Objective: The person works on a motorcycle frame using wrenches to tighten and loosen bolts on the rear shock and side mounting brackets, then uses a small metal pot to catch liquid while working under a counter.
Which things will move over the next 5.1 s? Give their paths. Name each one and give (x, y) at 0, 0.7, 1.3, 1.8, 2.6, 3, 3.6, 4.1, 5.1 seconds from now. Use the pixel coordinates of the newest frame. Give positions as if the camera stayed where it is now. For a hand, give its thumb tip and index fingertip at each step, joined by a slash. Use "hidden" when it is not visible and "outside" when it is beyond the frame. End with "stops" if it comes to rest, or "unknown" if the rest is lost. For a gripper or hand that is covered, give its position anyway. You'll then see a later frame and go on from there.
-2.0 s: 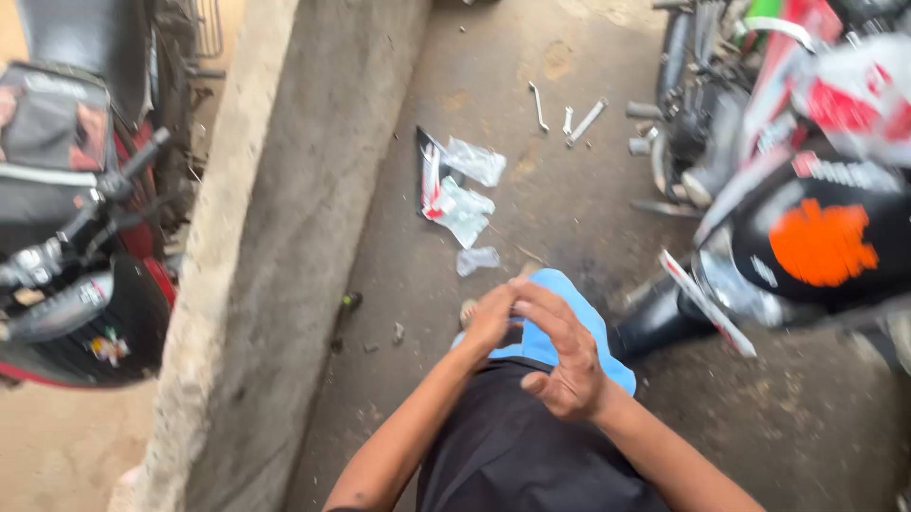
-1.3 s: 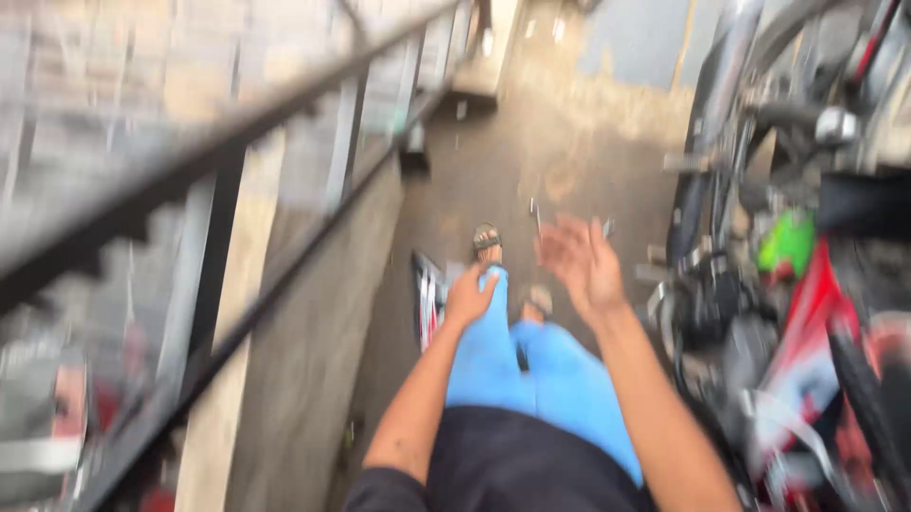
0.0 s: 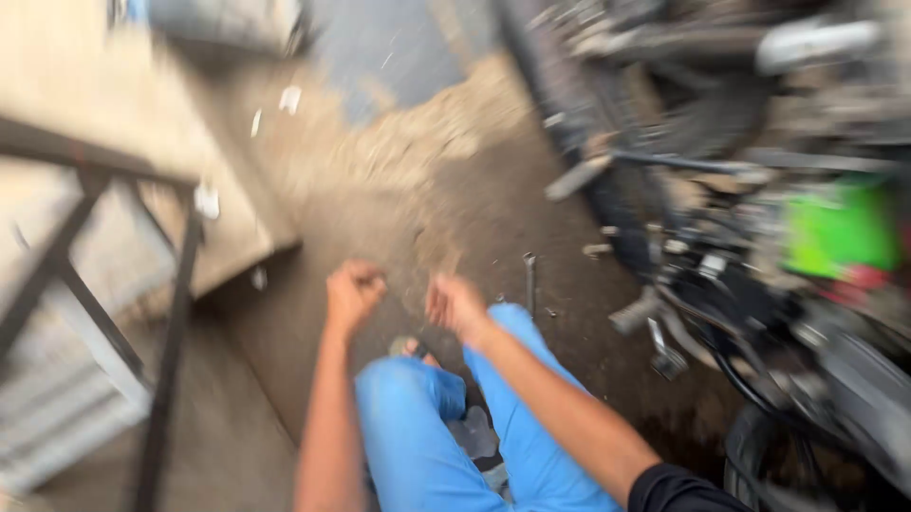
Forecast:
black metal loop handle with hook: hidden outside outside outside outside outside outside (866, 83) (732, 84)
small metal bolt: (364, 280) (754, 233) (837, 10) (833, 54) (679, 164) (681, 122) (710, 102) hidden hidden
left hand: (380, 282)/(378, 269) (897, 251)/(883, 187) outside outside (870, 6)/(845, 31) (851, 76)/(864, 78) (853, 49)/(853, 51) (838, 57)/(850, 64) (679, 64)/(675, 61)
right hand: (438, 277)/(431, 288) (734, 258)/(707, 228) outside/(841, 3) (830, 32)/(800, 29) (668, 157)/(662, 149) (678, 110)/(660, 101) (710, 88)/(685, 117) (694, 66)/(692, 151) (680, 35)/(677, 59)

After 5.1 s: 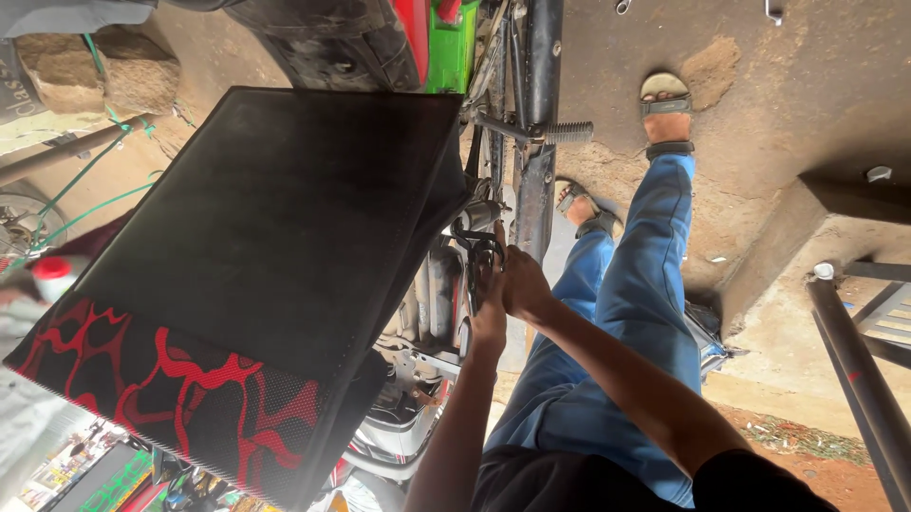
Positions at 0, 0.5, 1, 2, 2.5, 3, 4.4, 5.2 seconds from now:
black metal loop handle with hook: (480, 256) (476, 254) (471, 263) (477, 261) (484, 270) (547, 256) (466, 269) (473, 261)
left hand: (500, 273)/(487, 258) (491, 258)/(487, 249) (492, 260)/(495, 254) (494, 260)/(488, 256) (505, 258)/(492, 248) (480, 258)/(481, 255) (471, 285)/(446, 270) (470, 274)/(466, 280)
right hand: (488, 280)/(489, 262) (496, 282)/(491, 220) (495, 214)/(496, 204) (490, 218)/(477, 215) (493, 255)/(487, 242) (531, 239)/(524, 226) (488, 250)/(464, 232) (479, 207)/(477, 207)

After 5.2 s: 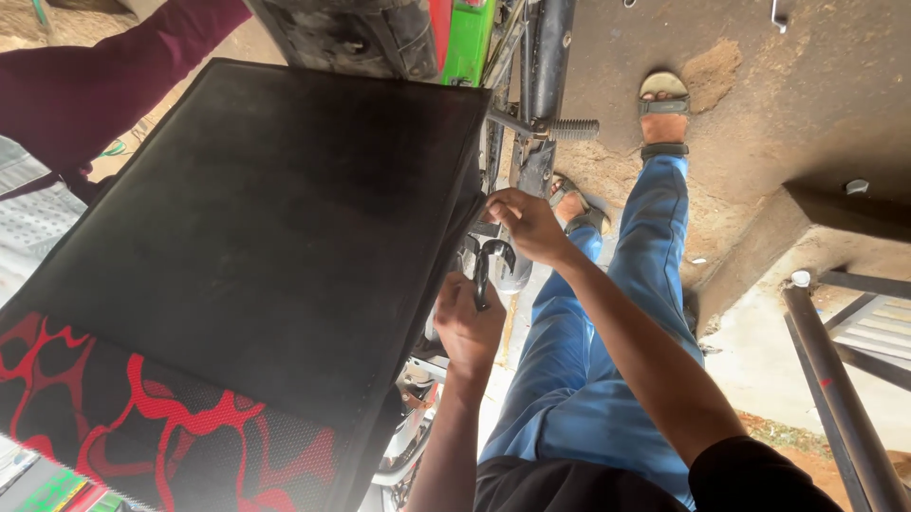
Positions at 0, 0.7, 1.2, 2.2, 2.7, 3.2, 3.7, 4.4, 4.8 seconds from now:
right hand: (491, 207)/(487, 205) (485, 230)/(481, 221) (475, 240)/(473, 227) (475, 238)/(474, 227) (477, 244)/(478, 218) (471, 231)/(475, 215) (473, 233)/(477, 220) (480, 233)/(483, 215) (473, 240)/(477, 219)

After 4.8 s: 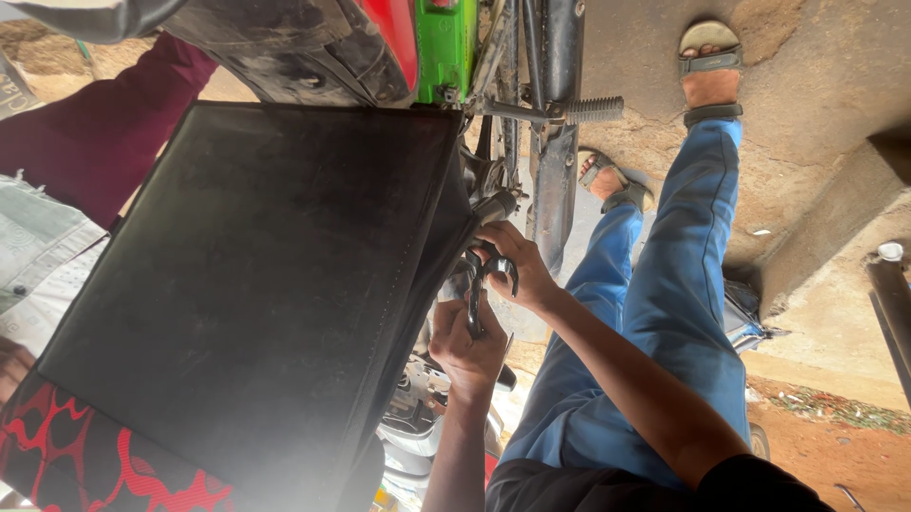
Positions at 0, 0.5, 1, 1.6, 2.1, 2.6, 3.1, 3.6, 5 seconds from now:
black metal loop handle with hook: (483, 286) (484, 283) (485, 288) (480, 302) (483, 297) (485, 275) (461, 239) hidden (478, 301)
left hand: (475, 294)/(478, 307) (481, 297)/(479, 311) (478, 300)/(476, 320) (480, 299)/(459, 273) (484, 314)/(471, 299) (483, 274)/(457, 259) (499, 235)/(472, 246) unknown
right hand: (476, 253)/(476, 233) (482, 250)/(478, 233) (474, 256)/(481, 237) (506, 292)/(499, 240) (501, 280)/(492, 272) (633, 124)/(607, 99) outside outside (497, 304)/(469, 287)

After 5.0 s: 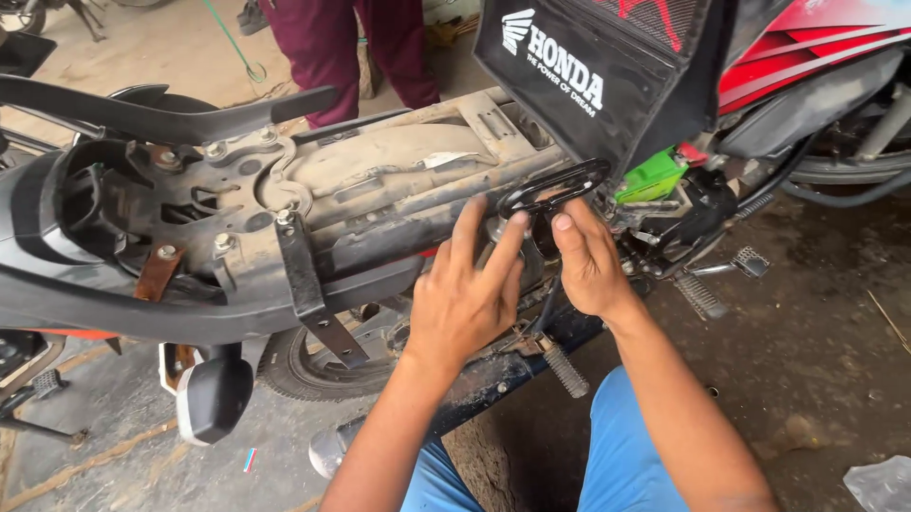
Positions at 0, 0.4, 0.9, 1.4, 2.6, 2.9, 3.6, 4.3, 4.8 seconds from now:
black metal loop handle with hook: (552, 192) (544, 187) (558, 202) (554, 201) (553, 204) (557, 204) (561, 204) (558, 206) (544, 240)
left hand: (518, 272)/(515, 210) (507, 286)/(526, 196) (514, 287)/(537, 203) (511, 287)/(532, 203) (506, 289)/(527, 203) (504, 288)/(529, 202) (509, 285)/(533, 202) (505, 288)/(529, 211) (510, 264)/(526, 210)
right hand: (563, 213)/(534, 196) (569, 239)/(560, 218) (536, 227)/(541, 223) (529, 226)/(541, 217) (518, 236)/(528, 218) (552, 229)/(552, 222) (560, 232)/(562, 230) (528, 236)/(530, 233) (564, 273)/(559, 244)

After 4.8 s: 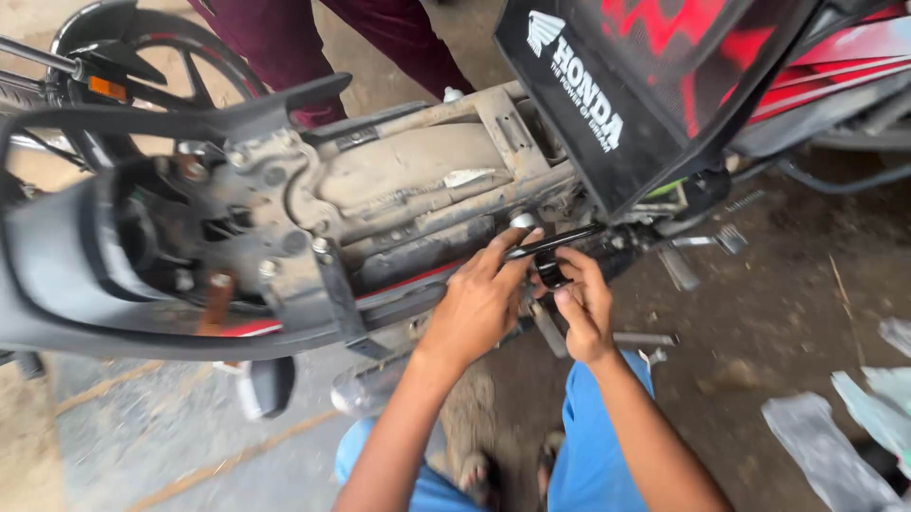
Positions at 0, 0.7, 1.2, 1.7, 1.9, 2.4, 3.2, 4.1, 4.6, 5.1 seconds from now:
black metal loop handle with hook: (548, 249) (547, 283) hidden hidden hidden hidden hidden hidden hidden hidden
left hand: (518, 286)/(537, 243) (566, 464)/(579, 424) outside outside outside outside outside outside outside outside
right hand: (563, 286)/(561, 253) (595, 329)/(595, 301) outside outside outside outside outside outside outside outside

